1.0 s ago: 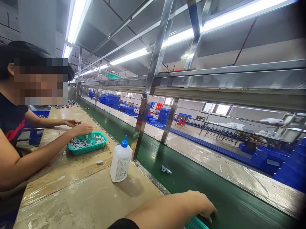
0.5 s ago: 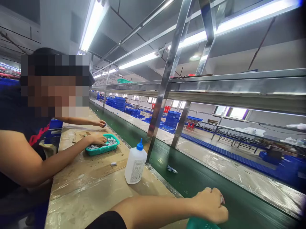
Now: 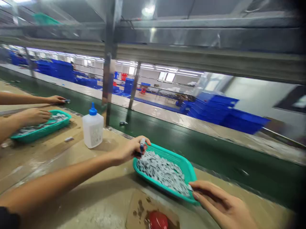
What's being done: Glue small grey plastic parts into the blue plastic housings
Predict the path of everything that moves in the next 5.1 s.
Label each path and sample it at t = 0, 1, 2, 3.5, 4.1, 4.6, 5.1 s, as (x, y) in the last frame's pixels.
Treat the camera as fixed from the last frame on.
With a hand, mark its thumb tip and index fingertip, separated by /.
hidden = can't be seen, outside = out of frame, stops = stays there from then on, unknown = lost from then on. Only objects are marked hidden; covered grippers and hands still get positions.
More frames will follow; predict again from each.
blue housing with grey tip: (142, 147) (161, 197) (163, 195) (155, 193) (156, 197) (156, 173) (148, 147)
small grey plastic part: hidden outside outside (158, 198) (156, 201) (149, 177) hidden
left hand: (142, 150)/(151, 144) (155, 197)/(158, 189) (158, 196)/(163, 199) (160, 212)/(147, 200) (153, 209)/(149, 205) (155, 178)/(158, 171) (144, 142)/(150, 144)

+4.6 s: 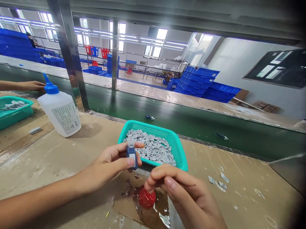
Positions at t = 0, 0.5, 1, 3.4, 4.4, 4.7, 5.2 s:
blue housing with grey tip: (131, 155) (126, 121) hidden (106, 109) stops
blue housing with grey tip: (150, 117) (150, 117) (150, 117) (144, 181) (158, 172) (150, 150) (160, 151)
small grey plastic part: hidden hidden hidden outside (179, 198) (171, 203) (168, 201)
left hand: (138, 157)/(143, 148) (125, 118)/(134, 120) (127, 112)/(127, 104) (167, 200)/(159, 187) (169, 180)/(167, 172) (147, 158)/(152, 145) (152, 155)/(157, 148)
right hand: (161, 177)/(153, 179) (175, 155)/(175, 156) (172, 154)/(160, 151) (189, 225)/(186, 228) (191, 205)/(184, 206) (178, 204)/(173, 208) (177, 202)/(170, 209)

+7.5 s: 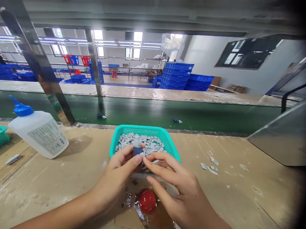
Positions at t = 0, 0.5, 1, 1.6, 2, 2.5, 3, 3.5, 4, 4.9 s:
blue housing with grey tip: (138, 149) (110, 110) (107, 118) (107, 118) (107, 118) (107, 118) (107, 118) (107, 118) hidden hidden
blue housing with grey tip: (101, 116) (101, 116) (104, 112) (107, 107) (124, 129) (127, 135) (138, 139) (156, 159) (151, 152) hidden
small grey plastic part: hidden hidden hidden (187, 166) (171, 201) (167, 201) (169, 197) (169, 158) (157, 153) hidden
left hand: (146, 157)/(145, 154) (111, 113)/(114, 111) (100, 116)/(97, 114) (103, 102)/(106, 100) (124, 117)/(132, 121) (131, 126)/(136, 126) (140, 133)/(143, 133) (162, 169)/(156, 158) (160, 157)/(152, 152) unknown
right hand: (152, 174)/(139, 167) (162, 146)/(153, 146) (163, 143)/(157, 146) (184, 166)/(184, 166) (178, 204)/(171, 203) (173, 199)/(169, 210) (175, 196)/(170, 204) (172, 160)/(168, 158) (164, 161)/(153, 158) (169, 150)/(164, 158)

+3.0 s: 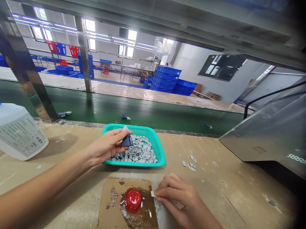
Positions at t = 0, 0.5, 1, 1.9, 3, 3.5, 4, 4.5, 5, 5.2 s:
blue housing with grey tip: (127, 138) (143, 158) (139, 152) hidden (77, 115) (77, 115) (77, 115) hidden hidden hidden
blue housing with grey tip: (126, 118) (126, 118) (126, 118) (126, 118) (113, 116) (125, 133) (134, 143) (131, 146) (132, 154) (132, 155)
small grey plastic part: (153, 193) (156, 157) (145, 152) hidden hidden hidden hidden hidden hidden hidden
small grey plastic part: hidden hidden hidden hidden (165, 162) (155, 200) (152, 198) (149, 197) (157, 156) (143, 154)
left hand: (129, 132)/(132, 132) (149, 167)/(144, 157) (147, 156)/(140, 151) unknown
right hand: (159, 193)/(154, 200) (158, 159)/(154, 157) (151, 160)/(141, 157) (156, 148)/(151, 156) (164, 161)/(163, 161) (159, 201)/(154, 201) (155, 197)/(152, 200) (155, 196)/(150, 200) (157, 162)/(155, 159) (145, 156)/(144, 154)

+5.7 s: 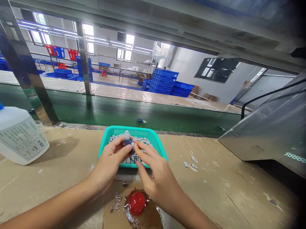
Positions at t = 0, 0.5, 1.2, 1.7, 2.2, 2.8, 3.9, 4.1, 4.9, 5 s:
blue housing with grey tip: (129, 142) (110, 113) (88, 114) (88, 114) (88, 114) (88, 114) hidden hidden hidden hidden
blue housing with grey tip: (142, 121) (142, 121) (126, 119) (106, 112) (130, 154) (134, 159) (134, 154) (137, 156) (144, 160) (146, 161)
small grey plastic part: hidden hidden hidden (145, 143) (143, 160) (151, 164) (156, 204) (155, 203) (172, 181) (164, 159)
left hand: (135, 147)/(134, 140) (110, 114)/(111, 105) (124, 120)/(126, 115) (110, 113)/(108, 112) (146, 156)/(141, 161) (148, 164)/(146, 161) (130, 157)/(133, 143) (136, 164)/(136, 146) (145, 162)/(143, 153) (148, 165)/(144, 155)
right hand: (139, 158)/(128, 145) (149, 145)/(140, 145) (147, 148)/(140, 148) (146, 143)/(141, 139) (146, 161)/(145, 159) (161, 169)/(154, 174) (166, 206)/(158, 213) (164, 203)/(157, 214) (174, 183)/(171, 185) (169, 164)/(166, 164)

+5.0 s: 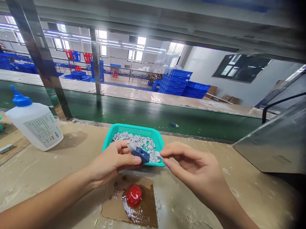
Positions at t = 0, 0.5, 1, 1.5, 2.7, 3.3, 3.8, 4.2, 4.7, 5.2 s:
blue housing with grey tip: (140, 153) (138, 145) (134, 138) (113, 117) (96, 110) (96, 110) (96, 110) (96, 110) hidden hidden
blue housing with grey tip: (174, 125) (174, 125) (174, 125) (174, 125) (144, 118) (125, 145) (126, 159) (113, 149) (120, 144) (126, 146)
small grey plastic part: (158, 155) (142, 146) hidden hidden hidden hidden hidden hidden hidden hidden
small grey plastic part: hidden hidden hidden hidden hidden hidden (149, 179) (151, 203) (153, 206) (151, 199)
left hand: (144, 159)/(141, 150) (145, 152)/(139, 149) (136, 138)/(140, 137) (111, 116)/(109, 100) (149, 112)/(149, 115) (143, 149)/(139, 155) (143, 168)/(136, 168) (124, 147)/(124, 139) (122, 148)/(125, 138) (133, 153)/(134, 148)
right hand: (163, 159)/(160, 159) (149, 149)/(143, 152) (141, 160)/(132, 141) (149, 151)/(138, 150) (148, 143)/(145, 146) (144, 150)/(139, 150) (158, 182)/(152, 185) (159, 205)/(152, 209) (159, 207)/(154, 215) (158, 205)/(155, 214)

